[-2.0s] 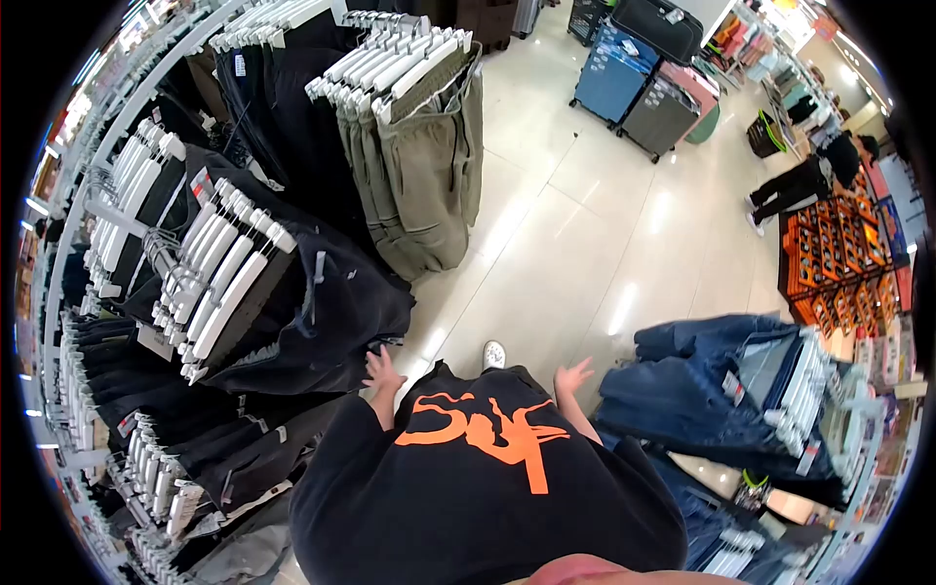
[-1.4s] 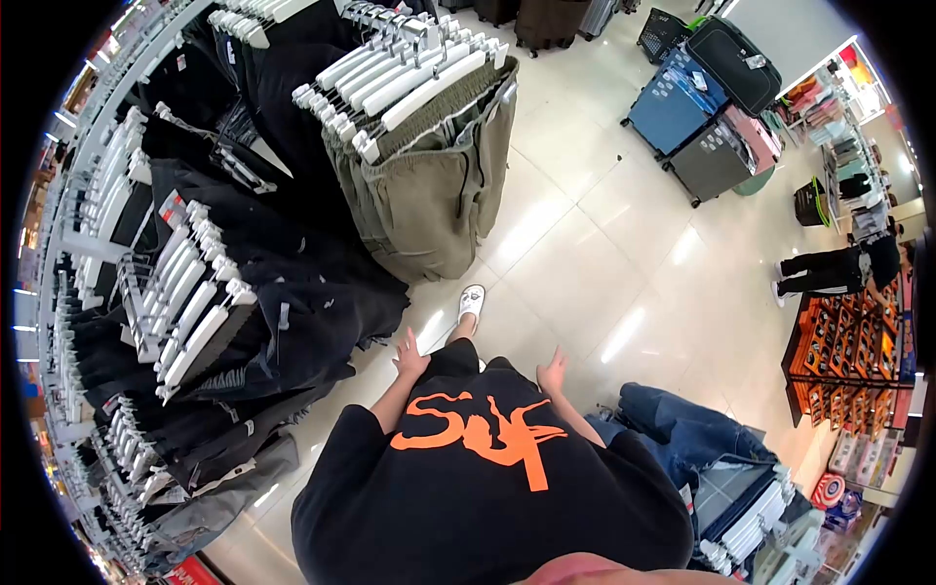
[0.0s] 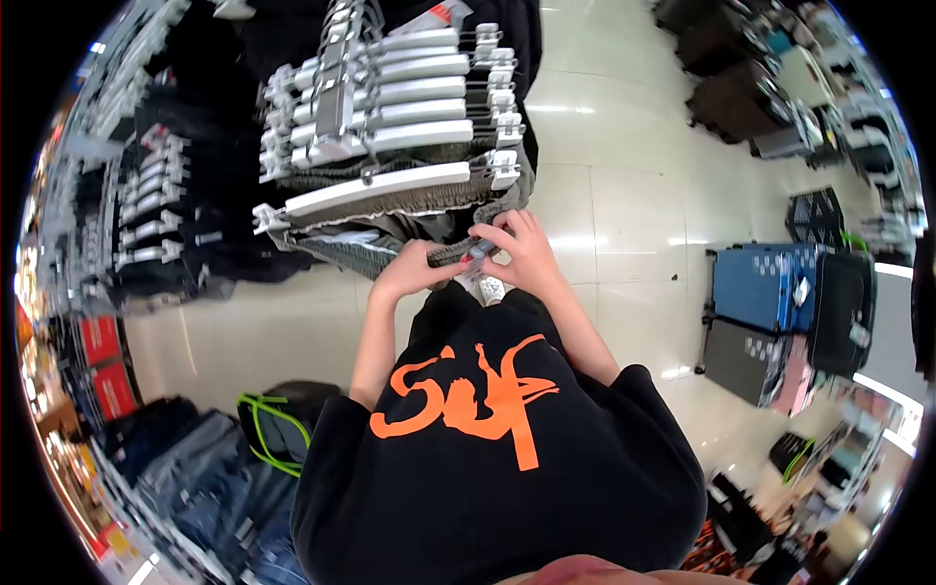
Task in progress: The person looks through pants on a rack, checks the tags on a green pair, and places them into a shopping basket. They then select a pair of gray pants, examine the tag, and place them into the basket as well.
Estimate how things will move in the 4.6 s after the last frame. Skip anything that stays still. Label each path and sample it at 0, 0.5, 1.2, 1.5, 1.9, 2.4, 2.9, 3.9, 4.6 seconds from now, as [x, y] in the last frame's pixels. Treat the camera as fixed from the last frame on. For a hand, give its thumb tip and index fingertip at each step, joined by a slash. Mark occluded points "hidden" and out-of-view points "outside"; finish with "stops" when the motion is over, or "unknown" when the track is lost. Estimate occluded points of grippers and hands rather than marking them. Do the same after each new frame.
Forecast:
olive green pants on a white clip hanger: [402, 227] [405, 231] [420, 230] [423, 228] [418, 233] [398, 232] [382, 220] [377, 239] [416, 235]
left hand: [465, 271]/[449, 266] [469, 282]/[462, 287] [487, 299]/[471, 292] [492, 298]/[471, 297] [496, 298]/[469, 304] [512, 301]/[504, 260] [352, 269]/[339, 247] [342, 302]/[342, 290] [463, 271]/[490, 249]
right hand: [491, 254]/[478, 231] [493, 258]/[479, 245] [517, 273]/[505, 264] [518, 271]/[503, 265] [525, 268]/[502, 261] [536, 241]/[516, 231] [407, 257]/[395, 226] [375, 299]/[380, 266] [417, 303]/[424, 288]

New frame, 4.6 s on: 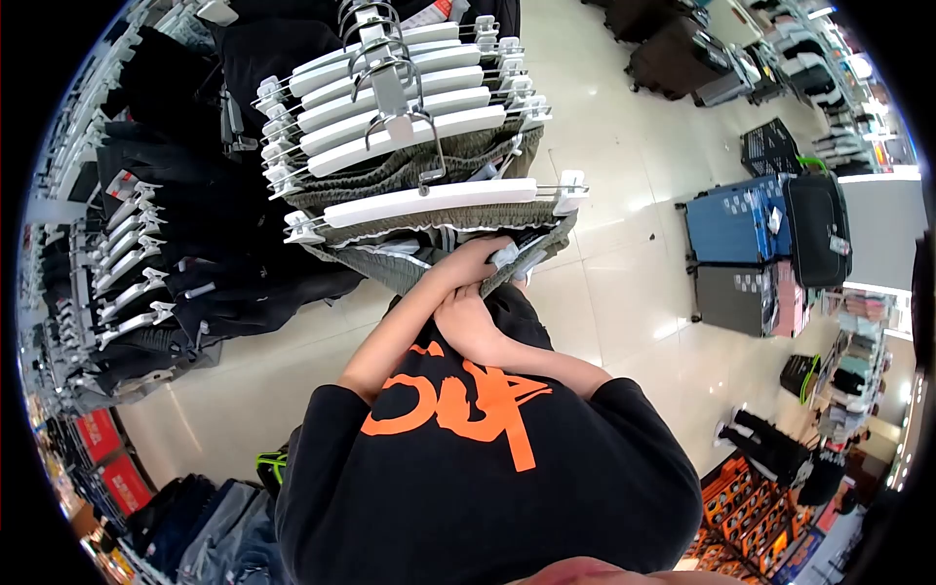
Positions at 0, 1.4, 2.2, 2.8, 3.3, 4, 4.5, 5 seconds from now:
olive green pants on a white clip hanger: [436, 241] [452, 234] [469, 229] [477, 217] [478, 221] [447, 247] [428, 261] [361, 268]
left hand: [489, 268]/[511, 241] [511, 221]/[494, 201] [525, 253]/[516, 229] [524, 255]/[507, 232] [526, 263]/[510, 241] [433, 329]/[434, 312] [434, 339]/[432, 323] [434, 328]/[433, 315]
right hand: [452, 310]/[455, 294] [539, 196]/[526, 189] [544, 216]/[531, 196] [547, 213]/[536, 199] [551, 217]/[537, 205] [584, 192]/[584, 200] [490, 269]/[493, 259] [363, 295]/[352, 267]

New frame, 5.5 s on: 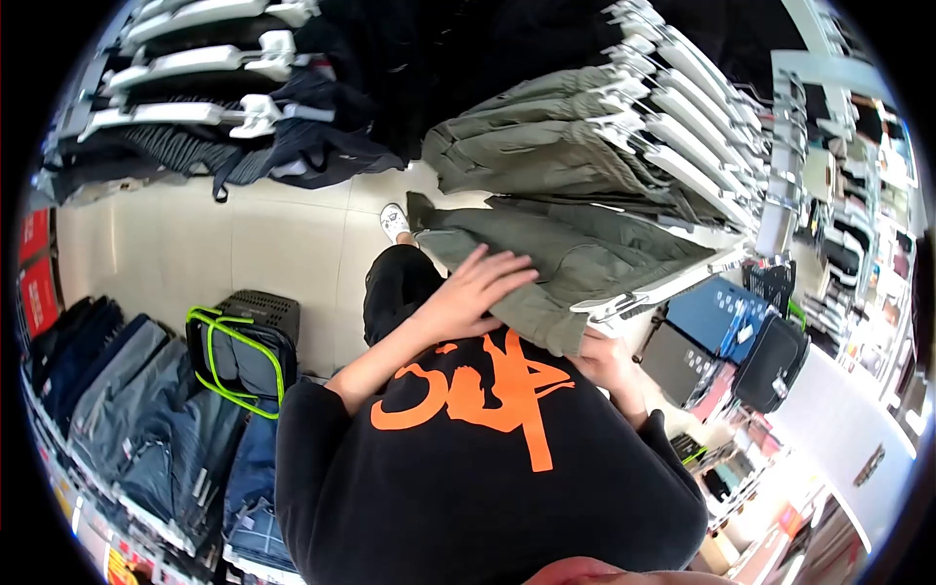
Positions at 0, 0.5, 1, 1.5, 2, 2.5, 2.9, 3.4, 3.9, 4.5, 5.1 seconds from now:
olive green pants on a white clip hanger: [585, 266] [601, 272] [567, 227] [538, 217] [531, 234] [577, 228] [604, 218] [631, 276] [622, 305] [600, 326] [610, 330]
left hand: [496, 318]/[532, 274] [507, 307]/[528, 288] [469, 206]/[474, 190] [433, 139]/[430, 126] [444, 172]/[433, 155] [514, 226]/[481, 212] [574, 248]/[590, 233] [598, 341]/[610, 324] [595, 375]/[609, 353] [594, 391]/[601, 395] [620, 394]/[621, 398]
right hand: [566, 349]/[562, 344] [670, 301]/[674, 288] [624, 243]/[629, 230] [576, 296]/[580, 287] [568, 318]/[569, 309] [628, 267]/[629, 256] [629, 257]/[662, 237] [653, 311]/[648, 302] [666, 339]/[664, 336] [610, 321]/[600, 306] [607, 302]/[597, 292]

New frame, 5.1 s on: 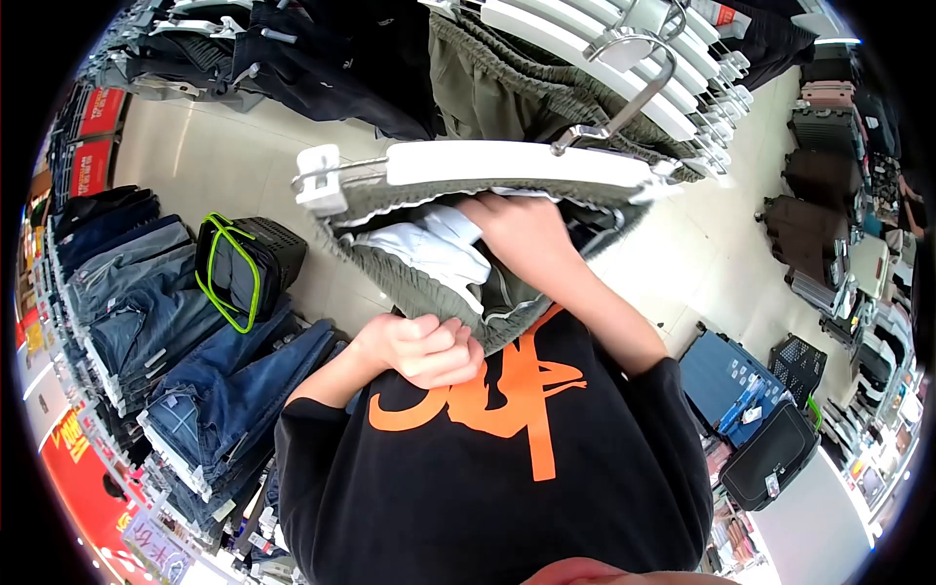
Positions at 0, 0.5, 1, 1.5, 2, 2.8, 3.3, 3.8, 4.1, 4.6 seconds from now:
olive green pants on a white clip hanger: [468, 249] [500, 273] [511, 278] [504, 268] [520, 173] [542, 152] [527, 152] [524, 229] [500, 225] [502, 196]
left hand: [461, 340]/[459, 345] [468, 343]/[480, 343] [499, 346]/[507, 349] [487, 331]/[495, 333] [467, 211]/[491, 209] [498, 139]/[475, 130] [533, 210]/[572, 182] [529, 299]/[534, 281] [487, 296]/[500, 277] [537, 281]/[572, 259]
right hand: [486, 223]/[471, 206] [534, 344]/[521, 333] [578, 269]/[591, 262] [585, 258]/[596, 241] [659, 183]/[667, 163] [654, 215]/[671, 197] [604, 228]/[624, 211] [534, 306]/[546, 289] [541, 305]/[550, 294] [569, 278]/[578, 264]

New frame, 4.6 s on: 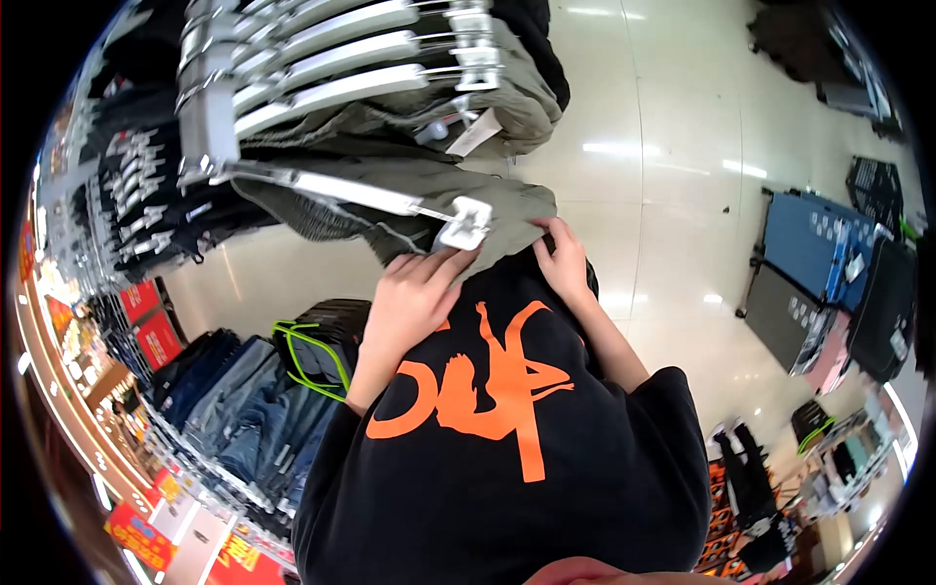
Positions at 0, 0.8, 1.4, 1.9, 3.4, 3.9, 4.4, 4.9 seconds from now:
olive green pants on a white clip hanger: [417, 212] [412, 216] [415, 203] [387, 194] [379, 173] stops
left hand: [455, 284]/[470, 247] [480, 340]/[490, 262] [492, 235]/[516, 207] [391, 230]/[381, 224] [320, 337]/[330, 261] [341, 341]/[351, 290] [355, 346]/[362, 348] [357, 336]/[368, 342]
right hand: [537, 241]/[536, 222] [542, 217]/[551, 173] [512, 242]/[529, 203] [504, 215]/[518, 181] [361, 299]/[351, 285] [377, 302]/[365, 286] [437, 286]/[388, 218] [461, 290]/[392, 230]

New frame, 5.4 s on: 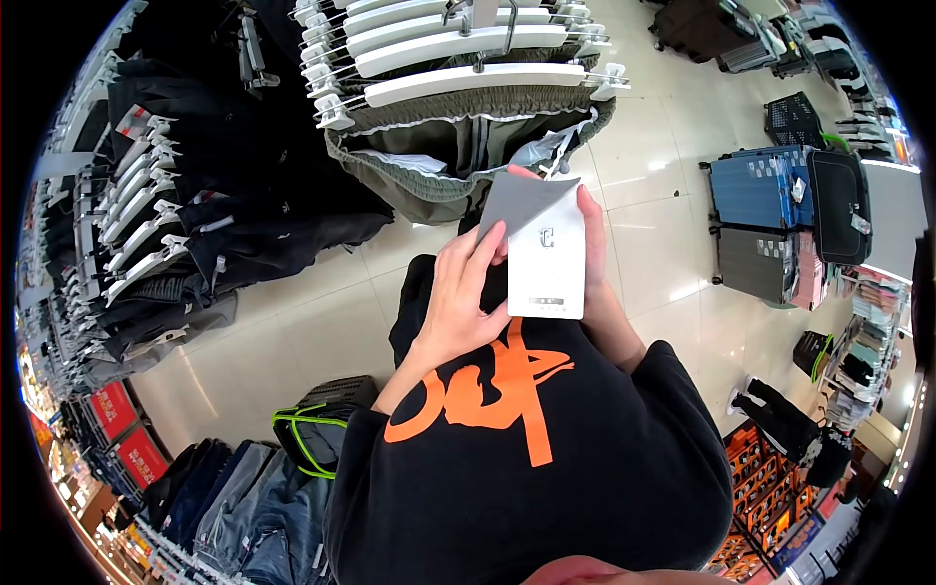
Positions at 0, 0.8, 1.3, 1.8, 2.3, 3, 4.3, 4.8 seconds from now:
left hand: [513, 294]/[498, 226] [483, 247]/[481, 236] [467, 221]/[488, 208] [454, 208]/[459, 193] [450, 212]/[454, 198] [468, 335]/[463, 326] unknown
right hand: [588, 182]/[511, 174] [573, 194]/[523, 189] [554, 196]/[525, 198] [564, 160]/[555, 147] [546, 171]/[540, 140] [603, 295]/[604, 294] [520, 308]/[517, 299] [453, 251]/[441, 228]

